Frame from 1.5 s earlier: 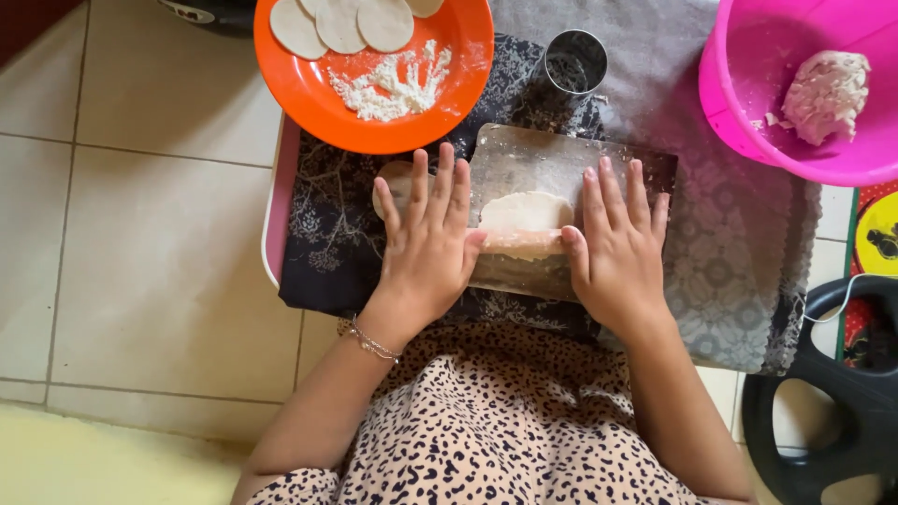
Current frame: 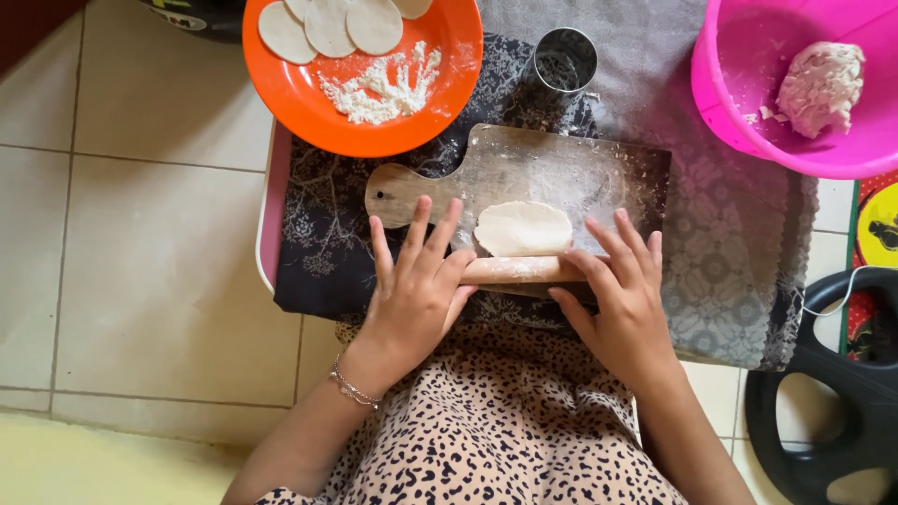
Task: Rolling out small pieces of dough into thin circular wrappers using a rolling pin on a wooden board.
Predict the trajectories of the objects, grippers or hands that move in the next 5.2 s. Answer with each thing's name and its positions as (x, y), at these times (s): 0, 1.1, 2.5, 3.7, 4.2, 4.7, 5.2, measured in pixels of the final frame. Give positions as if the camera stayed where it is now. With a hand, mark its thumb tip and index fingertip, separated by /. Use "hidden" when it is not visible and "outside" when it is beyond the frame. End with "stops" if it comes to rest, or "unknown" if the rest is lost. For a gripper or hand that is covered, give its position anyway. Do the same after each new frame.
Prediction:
wooden rolling pin: (528, 269) (560, 239) (513, 195) (521, 179) (517, 177) (517, 164) (549, 133)
flattened piece of dough: (523, 229) (523, 229) (523, 229) (523, 229) (523, 229) (508, 216) (513, 209)
left hand: (476, 284)/(472, 253) (459, 236)/(470, 227) (484, 253)/(488, 222) (504, 238)/(471, 153) (510, 236)/(466, 154) (546, 300)/(522, 214) (550, 270)/(529, 182)
right hand: (551, 288)/(566, 246) (588, 279)/(599, 236) (557, 221)/(557, 186) (549, 176)/(566, 119) (549, 175)/(569, 120) (557, 192)/(560, 152) (597, 174)/(582, 150)

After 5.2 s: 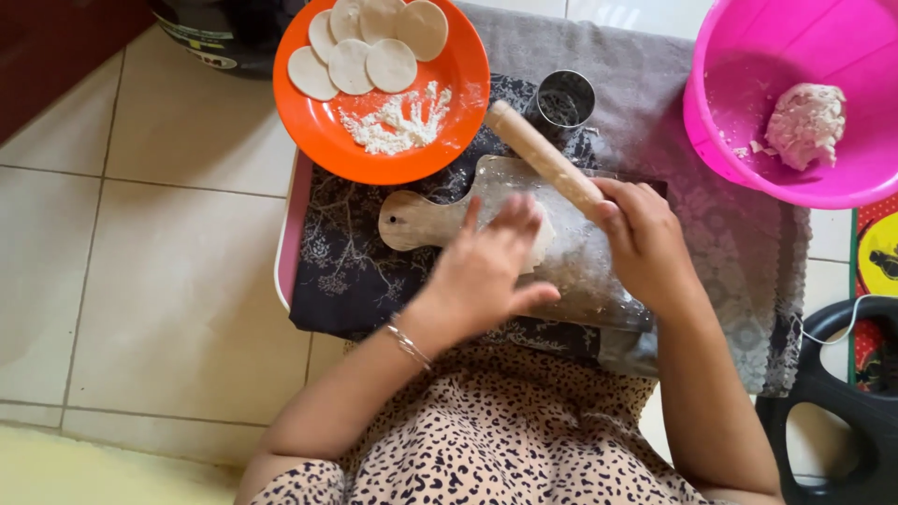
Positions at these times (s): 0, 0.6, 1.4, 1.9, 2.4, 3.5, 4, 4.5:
wooden rolling pin: (556, 167) (580, 173) (580, 166) (587, 165) (582, 175) (583, 240) (594, 240) (543, 229)
left hand: (557, 294)/(537, 211) (477, 189)/(407, 110) (447, 186)/(432, 130) (412, 160)/(413, 150) (418, 122)/(413, 117) (589, 272)/(571, 243) (578, 266)/(562, 233) (498, 229)/(491, 206)
right hand: (601, 204)/(587, 183) (626, 216)/(609, 196) (622, 212)/(603, 195) (627, 212)/(604, 196) (623, 221)/(604, 205) (635, 251)/(631, 247) (651, 226)/(652, 255) (602, 203)/(618, 230)

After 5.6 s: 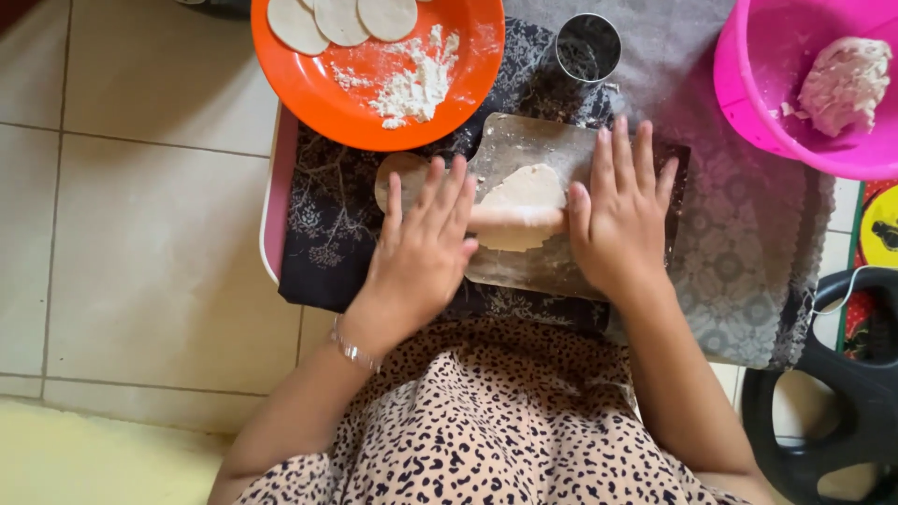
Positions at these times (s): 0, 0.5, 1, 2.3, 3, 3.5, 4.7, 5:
wooden rolling pin: (515, 220) (516, 229) (516, 247) (519, 274) (524, 229) (514, 200) (518, 215) (517, 242)
left hand: (475, 238)/(473, 176) (479, 247)/(472, 186) (471, 276)/(474, 219) (460, 284)/(465, 253) (483, 212)/(466, 169) (474, 118)/(431, 48) (490, 161)/(450, 89) (488, 220)/(460, 145)
right hand: (574, 186)/(601, 130) (572, 197)/(606, 141) (568, 238)/(596, 182) (551, 286)/(568, 245) (567, 192)/(576, 158) (570, 127)/(600, 87) (566, 166)/(607, 120) (565, 216)/(604, 163)

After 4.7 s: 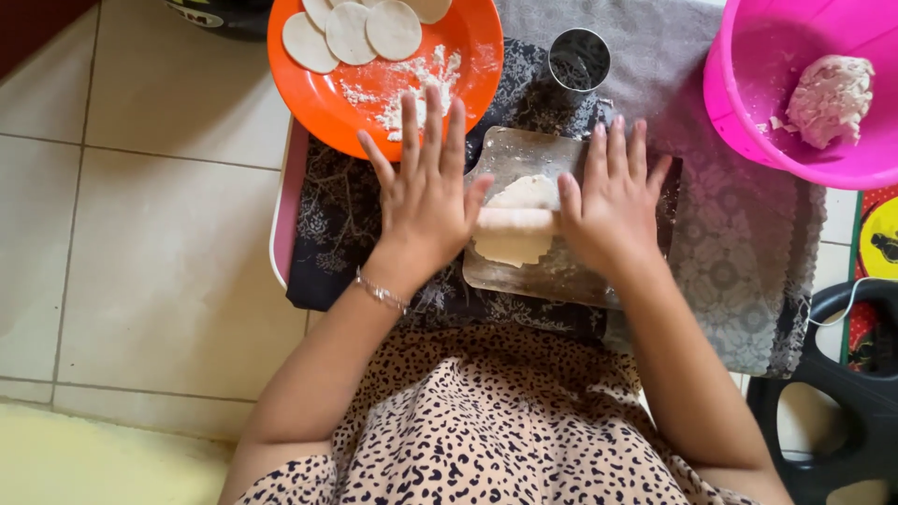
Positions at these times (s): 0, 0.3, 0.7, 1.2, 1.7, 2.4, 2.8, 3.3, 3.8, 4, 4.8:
wooden rolling pin: (518, 222) (517, 247) (518, 252) (519, 191) (520, 211) (522, 193) (528, 166) (526, 191) (522, 173) (517, 165) (634, 185)
left hand: (490, 169)/(452, 100) (488, 226)/(461, 153) (487, 230)/(458, 161) (478, 104)/(435, 35) (481, 155)/(443, 87) (481, 120)/(437, 54) (480, 61)/outside (480, 113)/(438, 48) (487, 73)/(467, 8) (501, 216)/(501, 187) (506, 245)/(478, 204)
right hand: (565, 174)/(604, 129) (564, 223)/(602, 171) (566, 234)/(601, 179) (583, 111)/(622, 73) (576, 154)/(616, 110) (588, 127)/(630, 86) (610, 96)/(649, 49) (613, 118)/(646, 70) (551, 193)/(551, 153) (553, 190)/(550, 155) (566, 216)/(567, 188)

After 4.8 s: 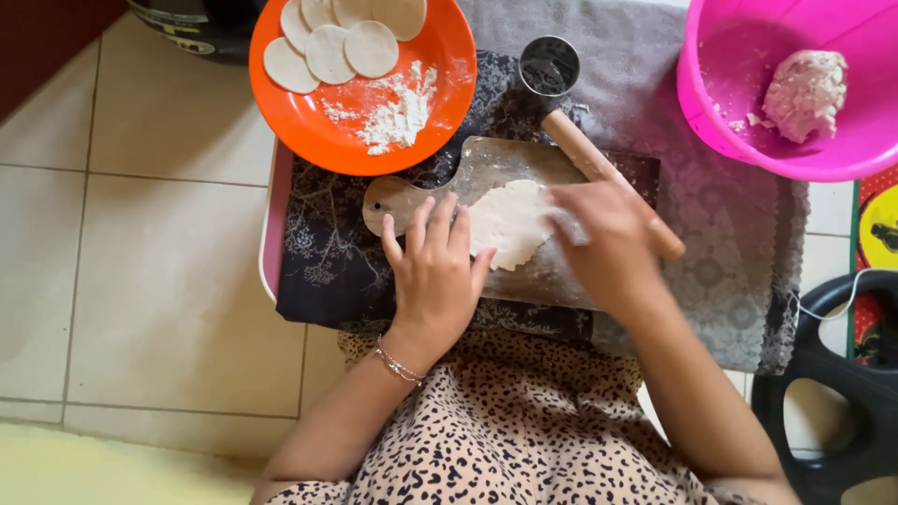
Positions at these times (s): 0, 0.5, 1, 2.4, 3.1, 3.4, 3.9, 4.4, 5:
wooden rolling pin: (613, 184) (613, 184) (613, 184) (509, 221) (495, 226) (492, 211) (491, 231) (495, 218) (490, 192)
left hand: (494, 250)/(464, 212) (482, 231)/(475, 183) (482, 230)/(470, 182) (416, 219)/(422, 190) (452, 169)/(405, 108) (439, 134)/(395, 76) (444, 186)/(403, 125) (453, 164)/(401, 100) (437, 106)/(389, 41)
right hand: (550, 219)/(549, 192) (526, 211)/(517, 172) (534, 213)/(524, 173) (558, 235)/(543, 209) (533, 173)/(553, 134) (537, 143)/(562, 116) (537, 188)/(565, 140) (537, 165)/(587, 117) (556, 117)/(610, 77)

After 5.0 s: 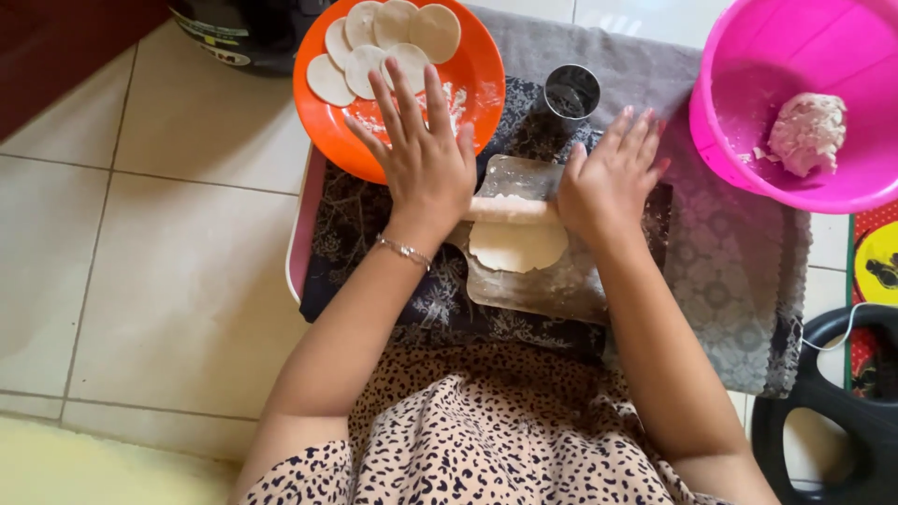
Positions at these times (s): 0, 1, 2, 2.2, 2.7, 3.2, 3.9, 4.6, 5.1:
wooden rolling pin: (512, 210) (514, 257) (515, 256) (514, 265) (517, 209) (518, 257) (516, 235) (508, 263) (555, 251)
left hand: (467, 127)/(429, 64) (482, 229)/(452, 165) (479, 231)/(453, 165) (476, 250)/(453, 186) (471, 135)/(438, 66) (487, 234)/(455, 163) (482, 189)/(446, 128) (481, 265)/(461, 196) (451, 302)/(431, 208)
right hand: (579, 145)/(631, 112) (560, 233)/(595, 188) (562, 231)/(597, 186) (561, 252)/(594, 204) (574, 146)/(613, 114) (564, 228)/(599, 185) (562, 184)/(597, 143) (550, 254)/(577, 201) (574, 279)/(590, 258)

